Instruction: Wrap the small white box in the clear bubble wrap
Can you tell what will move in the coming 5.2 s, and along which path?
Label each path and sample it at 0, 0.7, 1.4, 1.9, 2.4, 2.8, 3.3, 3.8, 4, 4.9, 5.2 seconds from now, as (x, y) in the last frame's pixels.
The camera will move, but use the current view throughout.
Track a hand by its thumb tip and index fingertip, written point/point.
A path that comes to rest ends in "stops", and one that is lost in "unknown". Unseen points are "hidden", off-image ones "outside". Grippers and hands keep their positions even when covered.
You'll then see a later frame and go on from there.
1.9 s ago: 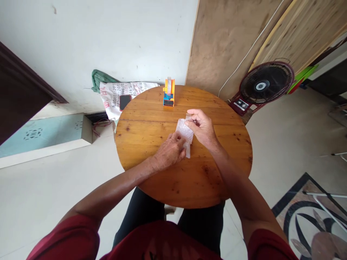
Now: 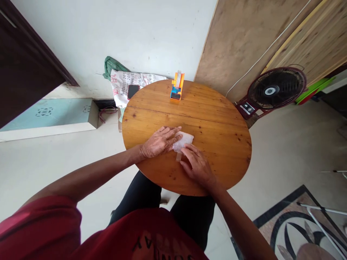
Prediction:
small white box with red logo: (183, 142) (185, 140) (189, 129) (189, 131) (189, 133) (188, 132) (192, 131) stops
clear bubble wrap sheet: (183, 142) (185, 140) (189, 124) (190, 126) (190, 129) (189, 128) (192, 127) (192, 128) stops
left hand: (174, 145)/(182, 138) (185, 141)/(188, 133) (189, 123)/(193, 125) (189, 127)/(191, 128) (193, 125)/(194, 128) (191, 124)/(191, 128) (197, 126)/(199, 125) stops
right hand: (183, 162)/(179, 149) (192, 154)/(192, 138) (195, 131)/(201, 116) (190, 134)/(192, 123) (188, 136)/(190, 127) (189, 134)/(192, 125) (196, 129)/(197, 122) (196, 128)/(196, 122) (196, 129)/(198, 122) (197, 129)/(196, 126) (197, 130)/(196, 125)

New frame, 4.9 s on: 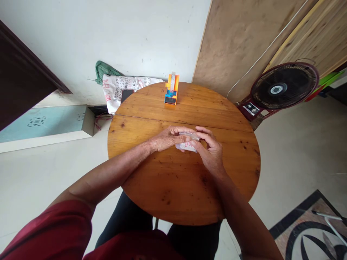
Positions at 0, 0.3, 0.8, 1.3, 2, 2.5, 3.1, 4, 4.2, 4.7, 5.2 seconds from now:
left hand: (192, 139)/(198, 135) (193, 139)/(198, 136) (192, 139)/(197, 136) (190, 133)/(195, 133) (189, 131)/(194, 131) (189, 130)/(194, 131) (182, 128)/(179, 134) (187, 138)/(186, 134) (186, 135)/(185, 132) (188, 137)/(187, 133) (187, 139)/(189, 134)
right hand: (193, 141)/(193, 136) (193, 141)/(192, 135) (196, 140)/(191, 137) (193, 147)/(188, 143) (187, 151)/(190, 133) (192, 149)/(200, 129) (187, 147)/(192, 129) (189, 149)/(189, 130) (189, 150)/(192, 129) (190, 148)/(192, 130) (190, 147)/(189, 134)

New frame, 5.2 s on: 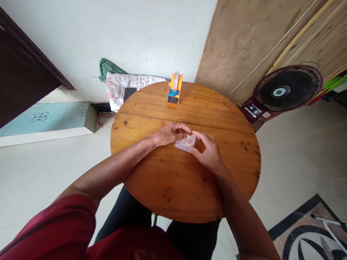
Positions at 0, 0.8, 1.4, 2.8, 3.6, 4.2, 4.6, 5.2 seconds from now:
left hand: (189, 138)/(191, 134) (189, 137)/(190, 135) (187, 134)/(189, 132) (186, 132)/(187, 129) (188, 133)/(188, 130) (187, 138)/(186, 138) (186, 135)/(186, 136) (181, 129)/(182, 129)
right hand: (191, 147)/(191, 134) (191, 142)/(190, 141) (195, 139)/(191, 141) (189, 150)/(191, 131) (189, 151)/(191, 132) (191, 151)/(191, 139) (190, 153)/(190, 135) (197, 145)/(197, 139)

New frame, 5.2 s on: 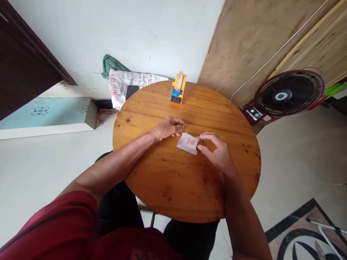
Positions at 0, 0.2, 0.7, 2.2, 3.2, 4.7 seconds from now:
small white box with red logo: (189, 143) (189, 143) (188, 143) (186, 154) (187, 142) (187, 142)
clear bubble wrap sheet: (188, 144) (188, 144) (187, 144) (191, 149) (187, 147) (196, 138)
left hand: (184, 129)/(185, 129) (184, 130)/(185, 130) (186, 132)/(186, 133) (193, 143)/(192, 144) (187, 137)/(188, 136) (188, 126)/(191, 121)
right hand: (200, 145)/(199, 140) (198, 145)/(197, 141) (195, 142)/(193, 142) (213, 133)/(211, 134) (227, 131)/(224, 131) (216, 128)/(213, 131)

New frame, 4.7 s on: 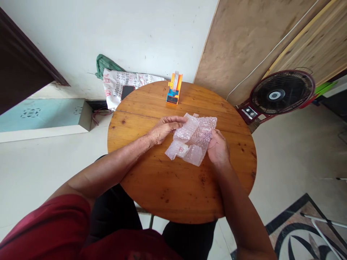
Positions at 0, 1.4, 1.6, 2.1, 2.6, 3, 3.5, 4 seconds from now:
clear bubble wrap sheet: (192, 139) (189, 134) (188, 134) (188, 132) (188, 133) (186, 137) stops
left hand: (184, 126)/(187, 122) (177, 117)/(173, 118) (176, 120)/(175, 118) (175, 116)/(173, 114) (173, 114)/(173, 109) (181, 126)/(183, 126) (184, 132)/(186, 131) (180, 136)/(181, 140)
right hand: (213, 128)/(210, 131) (201, 133)/(201, 128) (205, 132)/(203, 133) (211, 128)/(211, 134) (210, 130)/(210, 128) (216, 128)/(217, 127) (203, 146)/(203, 128) (206, 142)/(196, 143)

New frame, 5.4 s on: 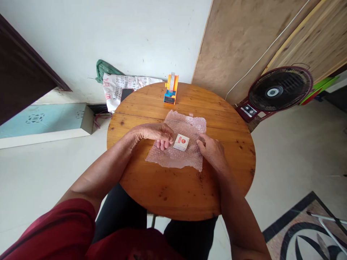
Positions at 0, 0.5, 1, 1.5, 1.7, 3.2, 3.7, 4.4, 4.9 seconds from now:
small white box with red logo: (182, 142) (182, 142) (182, 142) (182, 142) (182, 143) (183, 139) (186, 139) (223, 148) (218, 149)
clear bubble wrap sheet: (178, 142) (179, 144) (179, 144) (179, 144) (179, 144) (178, 148) (180, 147) (174, 143) (169, 142)
left hand: (172, 145)/(171, 146) (174, 136)/(176, 134) (172, 144)/(183, 134) (175, 150)/(184, 140) (175, 148)/(181, 142) (178, 145)/(184, 137) (182, 146)/(188, 135) (179, 152)/(185, 137) (179, 145)/(183, 134)
right hand: (199, 141)/(198, 138) (199, 141)/(199, 141) (201, 140)/(202, 136) (201, 139)/(202, 137) (201, 139)/(202, 136) (197, 140)/(197, 133) (188, 146)/(188, 133) (228, 154)/(230, 143) (173, 136)/(171, 126)

